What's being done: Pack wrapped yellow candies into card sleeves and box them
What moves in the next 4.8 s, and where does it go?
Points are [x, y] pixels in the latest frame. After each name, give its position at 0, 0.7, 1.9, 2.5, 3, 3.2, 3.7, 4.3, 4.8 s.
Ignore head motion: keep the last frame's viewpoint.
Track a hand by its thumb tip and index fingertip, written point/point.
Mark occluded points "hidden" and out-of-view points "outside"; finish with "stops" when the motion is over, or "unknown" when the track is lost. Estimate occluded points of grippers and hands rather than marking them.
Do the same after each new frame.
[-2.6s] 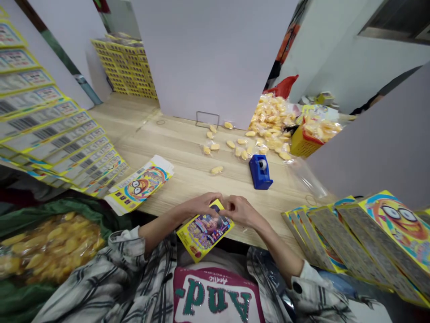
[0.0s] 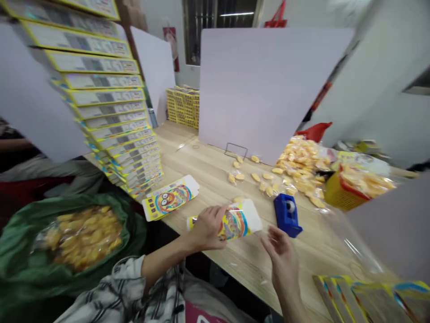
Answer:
yellow cartoon candy box: [225, 222] [233, 267] [229, 277] [232, 253] [217, 240] [218, 244] [214, 256] [220, 261] [240, 251]
left hand: [223, 239]/[230, 207] [234, 256]/[233, 226] [233, 242]/[229, 244] [228, 223]/[226, 215] [228, 210]/[226, 204] [231, 216]/[232, 210] [240, 238]/[240, 235] [246, 242]/[248, 236] [220, 277]/[247, 263]
right hand: [259, 235]/[264, 228] [251, 256]/[257, 235] [250, 248]/[252, 258] [303, 222]/[302, 222] [297, 219]/[297, 223] [296, 228]/[296, 233] [248, 243]/[252, 249] [249, 241]/[247, 247] [249, 266]/[250, 254]

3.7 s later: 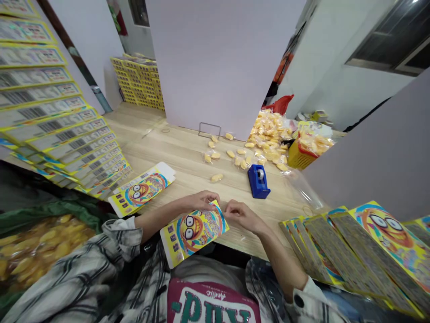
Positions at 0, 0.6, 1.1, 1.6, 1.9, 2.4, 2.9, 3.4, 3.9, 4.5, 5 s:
yellow cartoon candy box: [195, 231] [200, 234] [220, 221] [217, 218] [217, 218] [217, 218] [217, 218] [217, 218] [216, 230] [214, 230] [217, 225]
wrapped yellow candy: [216, 178] [216, 178] [216, 178] [220, 173] [213, 177] [212, 174] [215, 180] [213, 186] [211, 201] hidden hidden
wrapped yellow candy: [238, 161] [238, 161] [238, 161] [236, 155] [223, 169] [223, 179] [222, 182] [229, 188] [224, 200] hidden hidden
wrapped yellow candy: [244, 164] [244, 164] [244, 164] [234, 167] [228, 169] [221, 170] stops
left hand: [218, 211]/[219, 208] [223, 213]/[225, 207] [205, 247]/[227, 229] [219, 176]/[221, 173] [212, 179]/[211, 175] [211, 176]/[211, 173] [214, 182]/[215, 173] [213, 188]/[212, 182] [210, 198]/[213, 197] [214, 211]/[208, 215] [213, 160]/[214, 160]
right hand: [226, 213]/[231, 217] [227, 212]/[226, 217] [229, 231]/[230, 222] [236, 158]/[237, 157] [228, 171]/[229, 166] [221, 178]/[227, 177] [222, 181]/[227, 181] [231, 187]/[235, 186] [226, 197]/[224, 194] [219, 204]/[225, 214] [224, 168]/[227, 171]

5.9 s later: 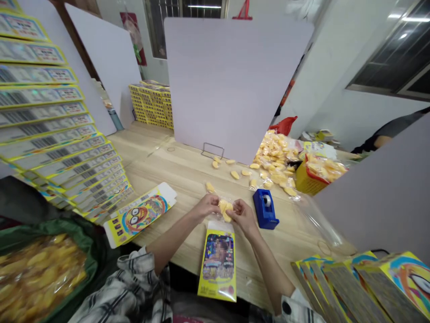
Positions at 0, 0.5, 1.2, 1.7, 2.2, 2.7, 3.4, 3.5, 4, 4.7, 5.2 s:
yellow cartoon candy box: [218, 261] [218, 261] [220, 277] [218, 287] [219, 277] [218, 289] [219, 292] [219, 292] [219, 293] [204, 267] [201, 255]
wrapped yellow candy: [228, 212] [228, 223] [223, 240] hidden hidden hidden hidden hidden hidden hidden hidden
wrapped yellow candy: [222, 206] [216, 215] [217, 238] hidden hidden hidden hidden hidden hidden hidden hidden
left hand: [224, 211]/[227, 207] [217, 218]/[215, 211] [214, 238]/[216, 235] [220, 257]/[220, 253] [212, 261]/[211, 236] [215, 256]/[213, 247] [219, 253]/[216, 256] [219, 258]/[217, 257] [219, 262]/[218, 263] [217, 244]/[214, 232] [216, 239]/[213, 230]
right hand: [226, 209]/[234, 207] [230, 220]/[233, 220] [228, 236]/[224, 234] [221, 257]/[229, 263] [231, 258]/[237, 245] [231, 257]/[234, 252] [235, 256]/[236, 261] [235, 259]/[235, 262] [234, 263]/[233, 269] [271, 210]/[271, 214] [274, 226]/[274, 233]

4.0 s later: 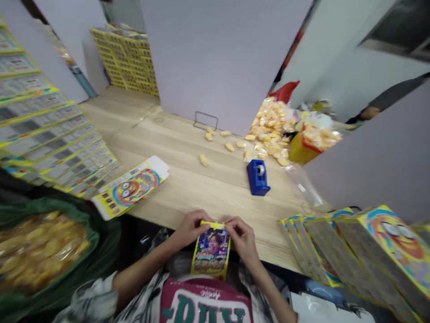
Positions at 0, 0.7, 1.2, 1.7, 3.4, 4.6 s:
yellow cartoon candy box: [212, 249] [200, 233] [195, 224] [196, 235] hidden hidden
yellow cartoon candy box: [132, 188] [132, 188] [132, 188] [132, 188] [162, 182] [207, 237]
left hand: [211, 227]/[210, 227] [209, 212]/[206, 201] [207, 207]/[205, 200] [214, 219]/[215, 209] [181, 194]/[172, 169] [206, 221]/[207, 204]
right hand: [225, 226]/[224, 231] [261, 180]/[260, 184] [263, 193]/[262, 199] [213, 215]/[223, 217] [311, 237]/[321, 221] [222, 224]/[231, 206]

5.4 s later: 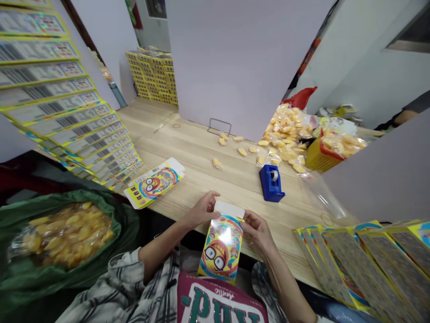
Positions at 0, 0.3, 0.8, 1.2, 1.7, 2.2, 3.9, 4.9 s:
yellow cartoon candy box: [222, 244] [220, 249] [222, 247] [222, 250] [215, 228] [206, 226] [220, 211] [219, 213]
wrapped yellow candy: [217, 163] [217, 163] [217, 163] [217, 163] [217, 163] [217, 163] [217, 163] [210, 173]
wrapped yellow candy: [242, 152] [242, 152] [242, 152] [242, 152] [242, 152] [242, 152] [242, 152] [238, 170]
left hand: [223, 215]/[221, 205] [222, 217]/[218, 219] [226, 215]/[222, 215] [223, 218]/[217, 223] [222, 199]/[219, 192] [219, 199]/[218, 196] [205, 236]/[222, 223] [208, 169]/[210, 161]
right hand: [240, 221]/[240, 214] [239, 221]/[238, 223] [240, 219]/[241, 223] [237, 222]/[236, 225] [280, 185]/[277, 189] [280, 193]/[277, 197] [231, 214]/[234, 214] [241, 165]/[238, 165]

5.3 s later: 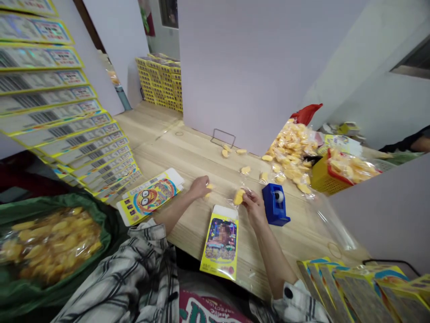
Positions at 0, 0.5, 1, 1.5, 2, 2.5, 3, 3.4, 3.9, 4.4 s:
yellow cartoon candy box: [221, 244] [221, 244] [219, 237] [218, 247] [217, 254] [217, 254] [217, 254] [217, 254] [215, 265] [216, 264]
wrapped yellow candy: [210, 187] [220, 214] hidden hidden hidden hidden hidden hidden hidden hidden
wrapped yellow candy: [239, 196] [231, 216] hidden hidden hidden hidden hidden hidden hidden hidden
wrapped yellow candy: [224, 153] [224, 153] [224, 153] [222, 151] [219, 190] [218, 204] [239, 198] [228, 223] hidden hidden
wrapped yellow candy: [226, 147] [226, 147] [226, 147] [225, 146] [217, 181] [217, 186] [217, 193] [218, 220] hidden hidden
left hand: [211, 188]/[209, 183] [222, 208]/[222, 208] [213, 218]/[217, 221] [216, 221]/[219, 223] [213, 197]/[217, 197] [214, 190]/[215, 192] [215, 197]/[215, 184] [214, 221]/[219, 217] [218, 243]/[214, 235] [216, 241]/[214, 223]
right hand: [244, 193]/[243, 189] [234, 210]/[232, 207] [227, 200]/[229, 202] [220, 151]/[229, 145] [219, 194]/[222, 179] [222, 207]/[222, 199] [240, 197]/[243, 190] [230, 221]/[230, 216] [224, 241]/[226, 241] [232, 246]/[236, 234]

